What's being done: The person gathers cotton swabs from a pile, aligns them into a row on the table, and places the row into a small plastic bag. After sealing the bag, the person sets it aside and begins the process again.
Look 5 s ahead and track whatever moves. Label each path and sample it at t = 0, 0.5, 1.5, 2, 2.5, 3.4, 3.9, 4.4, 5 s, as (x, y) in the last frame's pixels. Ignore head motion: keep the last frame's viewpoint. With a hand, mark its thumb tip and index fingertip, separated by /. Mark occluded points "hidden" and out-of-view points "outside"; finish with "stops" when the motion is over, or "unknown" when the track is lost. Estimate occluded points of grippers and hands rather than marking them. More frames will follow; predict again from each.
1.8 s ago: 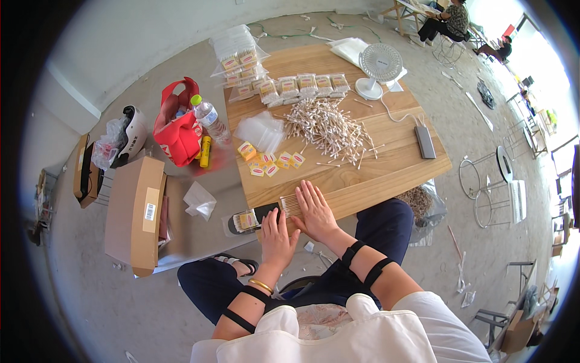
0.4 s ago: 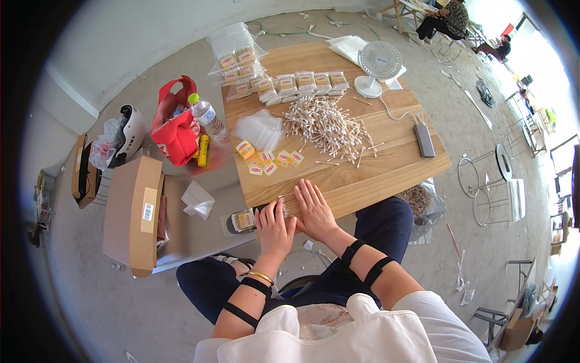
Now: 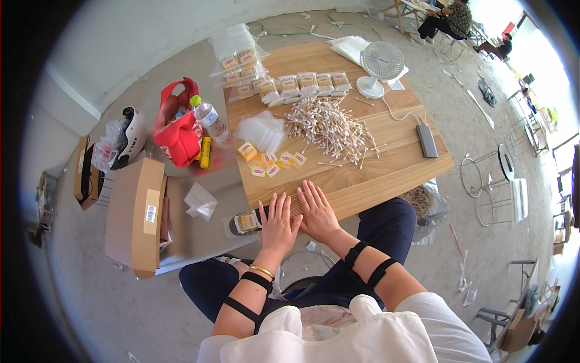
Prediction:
row of cotton swabs: (293, 206) (293, 209) (265, 217) (250, 223) hidden hidden hidden hidden hidden
left hand: (302, 216)/(287, 197) (268, 182)/(249, 169) (231, 208)/(240, 219) (218, 214)/(229, 223) (224, 213)/(228, 221) (308, 228)/(294, 199) (306, 233)/(294, 204) (302, 235)/(294, 207) (300, 239)/(295, 210)
right hand: (295, 217)/(300, 188) (296, 219)/(300, 189) (269, 228)/(270, 199) (254, 238)/(262, 202) (257, 228)/(263, 198) (341, 161)/(340, 153) (303, 189)/(304, 185) (314, 189)/(313, 183) (302, 194)/(304, 191)

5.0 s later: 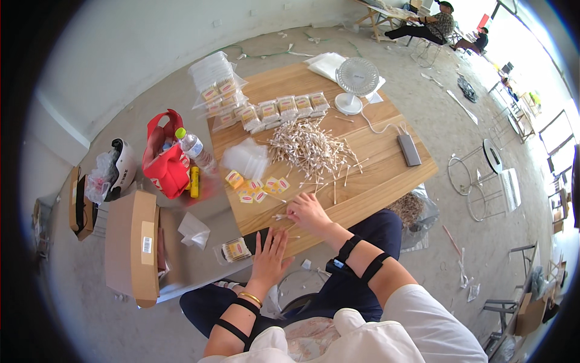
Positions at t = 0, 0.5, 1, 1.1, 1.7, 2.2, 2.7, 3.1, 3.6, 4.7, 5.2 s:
left hand: (292, 259)/(285, 232) (286, 238)/(280, 218) (282, 238)/(279, 219) (281, 239)/(275, 218) (280, 238)/(275, 215) (281, 238)/(275, 217) (283, 239)/(278, 216) (285, 240)/(278, 216) (284, 241)/(272, 217) (290, 241)/(278, 216) (290, 241)/(278, 215)
right hand: (290, 216)/(291, 213) (299, 213)/(292, 207) (292, 213)/(292, 209) (283, 209)/(283, 201) (315, 191)/(316, 184) (295, 209)/(295, 204) (304, 205)/(307, 200) (313, 184)/(308, 176) (288, 216)/(282, 210) (294, 211)/(294, 208) (280, 201)/(276, 200)

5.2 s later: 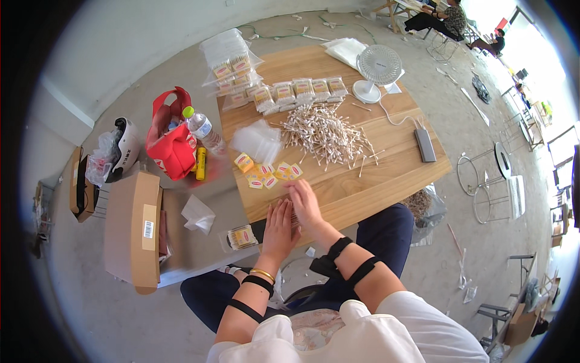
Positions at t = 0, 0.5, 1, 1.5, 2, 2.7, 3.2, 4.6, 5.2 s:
left hand: (298, 230)/(288, 202) (298, 228)/(286, 203) (303, 227)/(283, 199) (304, 242)/(287, 211) (297, 223)/(280, 196) unknown
right hand: (291, 188)/(286, 187) (290, 203)/(284, 196) (315, 195)/(314, 185) stops

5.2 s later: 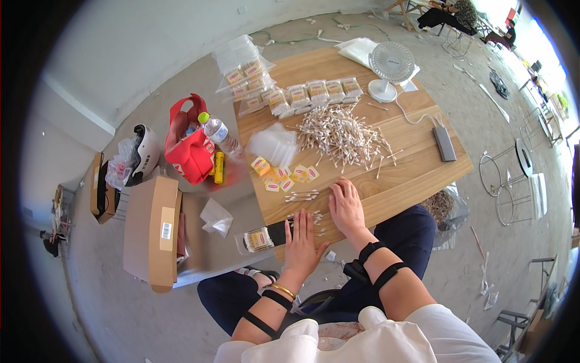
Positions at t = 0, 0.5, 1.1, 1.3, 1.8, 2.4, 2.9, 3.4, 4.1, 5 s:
row of cotton swabs: hidden (309, 205) (310, 207) (305, 211) (297, 203) (303, 209) (310, 212) (310, 211) (305, 211) (310, 217)
right hand: (331, 198)/(333, 187) (333, 197)/(334, 187) (332, 197)/(333, 187) (334, 198)/(334, 188) (301, 200)/(295, 190) (317, 202)/(315, 192) (306, 192)/(306, 191) (330, 193)/(328, 191) (333, 225)/(326, 216) (317, 215)/(310, 206)

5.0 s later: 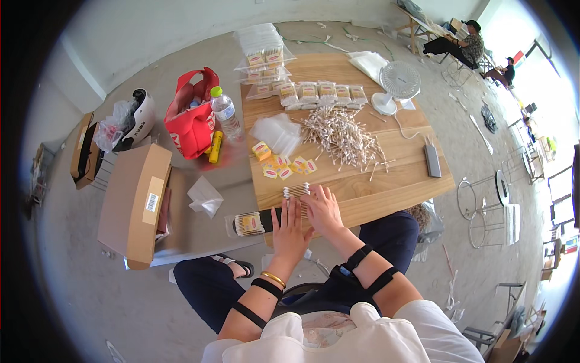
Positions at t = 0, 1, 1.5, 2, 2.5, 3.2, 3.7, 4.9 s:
left hand: (312, 229)/(297, 202) (314, 234)/(297, 207) (297, 224)/(277, 198) (299, 230)/(276, 206) (302, 231)/(278, 206) (289, 246)/(286, 225) (289, 247)/(286, 223) (293, 243)/(283, 219)
right hand: (308, 207)/(302, 198) (318, 214)/(313, 197) (300, 235)/(310, 197) (302, 231)/(311, 197) (293, 234)/(304, 202) (290, 234)/(302, 200) unknown

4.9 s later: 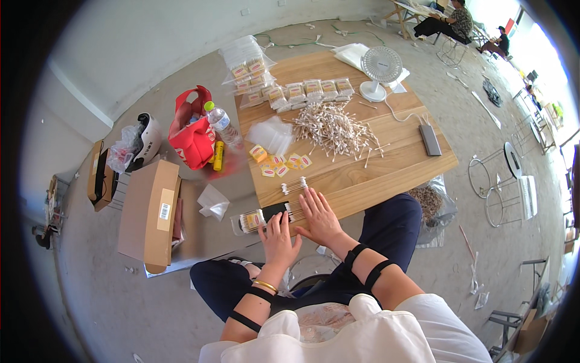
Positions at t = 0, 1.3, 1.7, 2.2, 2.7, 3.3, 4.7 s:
row of cotton swabs: (295, 211) (296, 211) (295, 211) (292, 213) (273, 217) (266, 218) hidden
left hand: (298, 236)/(286, 214) (302, 224)/(287, 205) (300, 226)/(285, 207) (241, 221)/(227, 214) (240, 213)/(249, 220) (235, 213)/(245, 224) (312, 225)/(296, 198)

